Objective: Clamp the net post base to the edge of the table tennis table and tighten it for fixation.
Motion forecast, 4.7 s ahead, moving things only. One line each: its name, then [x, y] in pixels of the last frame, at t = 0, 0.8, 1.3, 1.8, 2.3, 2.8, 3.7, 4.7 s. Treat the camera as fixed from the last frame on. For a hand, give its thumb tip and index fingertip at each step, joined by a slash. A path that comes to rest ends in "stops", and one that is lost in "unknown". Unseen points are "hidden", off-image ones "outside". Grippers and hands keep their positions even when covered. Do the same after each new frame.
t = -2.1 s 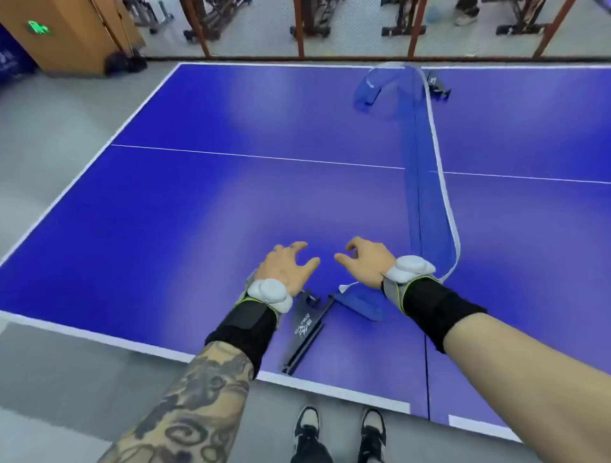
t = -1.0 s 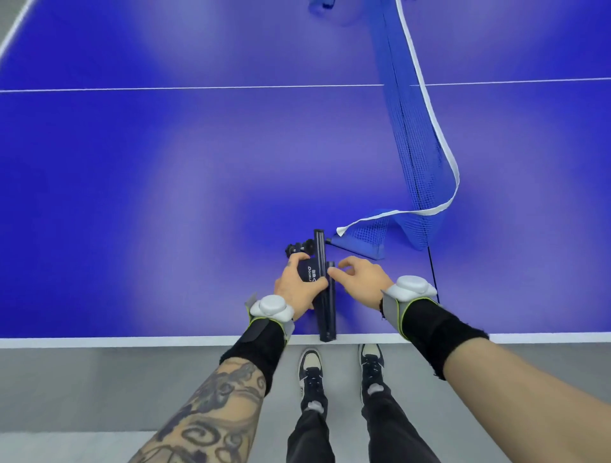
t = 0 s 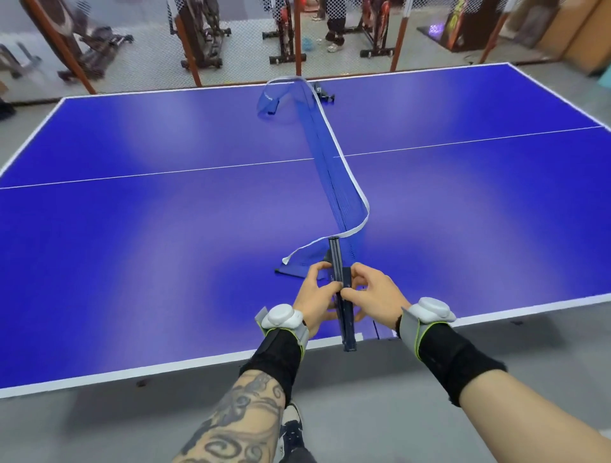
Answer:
black net post base with clamp: [342, 291] [558, 374] [469, 361] [435, 372] [428, 416] [401, 412] [389, 379] [387, 363]
left hand: [342, 286]/[338, 268] [492, 341]/[476, 321] [403, 325]/[390, 315] [384, 338]/[372, 327] [405, 384]/[396, 367] [394, 394]/[388, 379] [385, 367]/[382, 354] [382, 348]/[379, 355]
right hand: [344, 291]/[344, 286] [521, 353]/[515, 345] [493, 408]/[507, 398] [463, 438]/[464, 426] [447, 404]/[444, 398] [402, 375]/[392, 366] [376, 349]/[366, 351] [373, 341]/[366, 339]

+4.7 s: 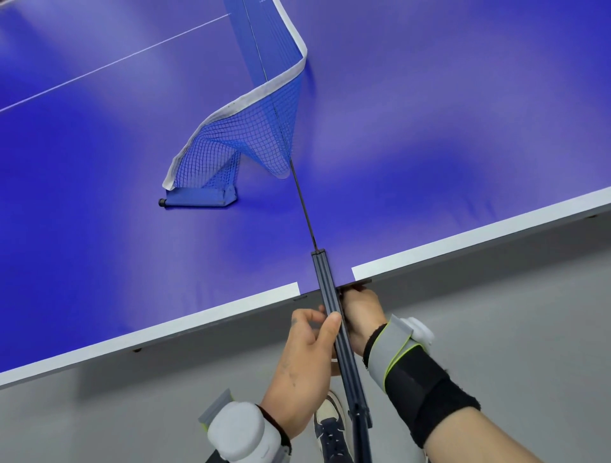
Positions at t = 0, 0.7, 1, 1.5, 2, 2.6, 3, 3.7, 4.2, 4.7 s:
black net post base with clamp: [341, 339] [344, 341] [344, 339] [351, 349] [341, 340] [333, 331] [334, 324] [330, 325] stops
left hand: [333, 310]/[332, 321] [334, 310]/[334, 328] [337, 308]/[338, 325] [344, 296]/[327, 333] [331, 296]/[322, 320] [341, 293]/[331, 314] [347, 298]/[331, 330] [349, 296]/[329, 328] stops
right hand: [337, 291]/[326, 289] [338, 296]/[328, 289] [336, 296]/[323, 288] [338, 300]/[330, 295] [334, 303]/[326, 291] [337, 301]/[342, 316] [337, 303]/[336, 308] [331, 306]/[333, 301] [330, 300]/[329, 295] [335, 303]/[329, 290]

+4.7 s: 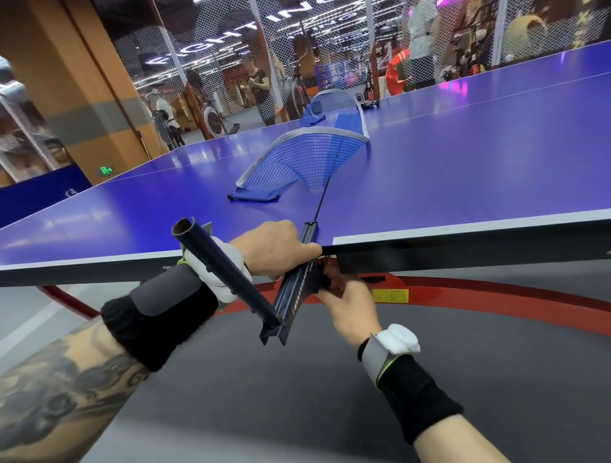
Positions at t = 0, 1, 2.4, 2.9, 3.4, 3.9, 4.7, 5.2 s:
black net post base with clamp: [293, 286] [297, 286] [295, 287] [299, 286] [300, 285] [300, 284] [301, 284] [280, 274]
right hand: [311, 285]/[311, 272] [314, 284]/[316, 285] [311, 292]/[317, 300] [312, 287]/[309, 278] [312, 288]/[310, 283] [310, 285]/[312, 283] [316, 287]/[313, 281] [240, 264]/[228, 281]

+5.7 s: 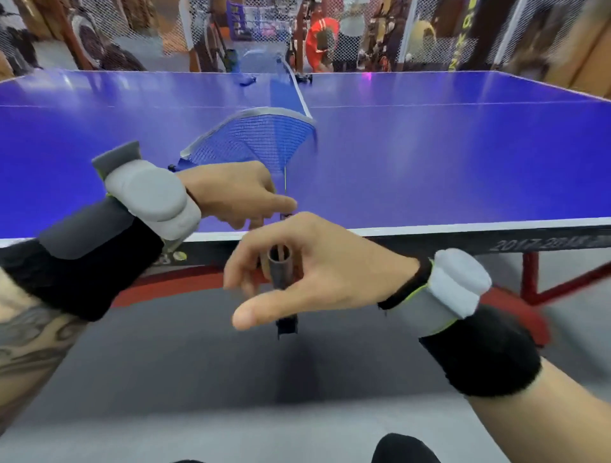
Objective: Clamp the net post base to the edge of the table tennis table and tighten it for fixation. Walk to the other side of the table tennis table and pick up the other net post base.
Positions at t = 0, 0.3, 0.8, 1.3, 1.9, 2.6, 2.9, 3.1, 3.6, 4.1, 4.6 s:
black net post base with clamp: [283, 275] [281, 219] [266, 229] [278, 256] [279, 259] [280, 257] [280, 255] [283, 255] [283, 255] hidden hidden
left hand: [289, 201]/[257, 217] [265, 190]/[242, 208] [231, 278]/[256, 274] [296, 338]/[279, 297] [289, 332]/[281, 296] [288, 329]/[276, 292] [271, 305]/[272, 272] [251, 229]/[258, 226] outside outside unknown
right hand: [238, 310]/[241, 286] [236, 294]/[248, 275] [237, 262]/[254, 254] [267, 269]/[266, 254] [263, 239]/[268, 237] [273, 268]/[275, 259] [284, 282]/[294, 245] [301, 229]/[310, 210] outside outside unknown

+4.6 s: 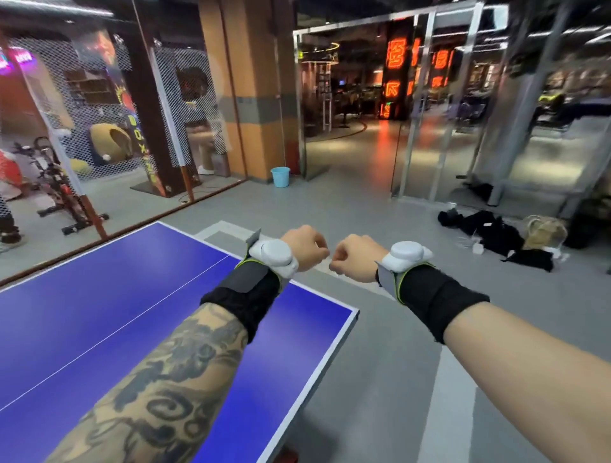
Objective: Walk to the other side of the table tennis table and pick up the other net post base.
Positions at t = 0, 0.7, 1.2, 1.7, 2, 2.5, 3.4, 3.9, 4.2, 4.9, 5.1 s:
left hand: [326, 249]/[328, 255] [397, 139]/[394, 143] [326, 134]/[325, 136] [265, 130]/[262, 133] [242, 123]/[240, 126] [194, 119]/[193, 122] [106, 119]/[104, 121] [40, 125]/[43, 127] [3, 133]/[4, 136] outside outside
right hand: [334, 262]/[338, 269] [405, 149]/[406, 149] [330, 135]/[328, 135] [268, 132]/[266, 131] [243, 125]/[242, 125] [196, 117]/[194, 117] [110, 119]/[115, 117] [46, 126]/[46, 129] [7, 135]/[15, 134] outside outside

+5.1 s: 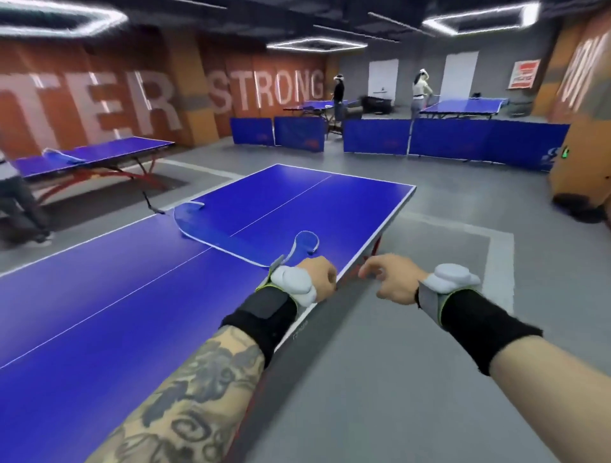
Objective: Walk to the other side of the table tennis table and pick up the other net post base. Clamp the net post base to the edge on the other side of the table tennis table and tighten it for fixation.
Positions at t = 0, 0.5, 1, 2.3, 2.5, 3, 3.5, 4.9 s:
black net post base with clamp: [288, 281] [288, 281] [288, 281] [301, 275] [301, 273] [317, 273] [329, 266] [361, 276]
left hand: [328, 287]/[334, 290] [318, 247]/[324, 249] [306, 266]/[308, 269] [312, 266]/[302, 270] [307, 262]/[301, 270] [317, 257]/[318, 262] [324, 244]/[323, 248] [363, 258]/[363, 258]
right hand: [377, 290]/[359, 277] [346, 243]/[333, 239] [326, 256]/[321, 258] [319, 264]/[313, 265] [318, 265]/[307, 266] [322, 263]/[313, 258] [340, 263]/[332, 262] [361, 273]/[354, 272]

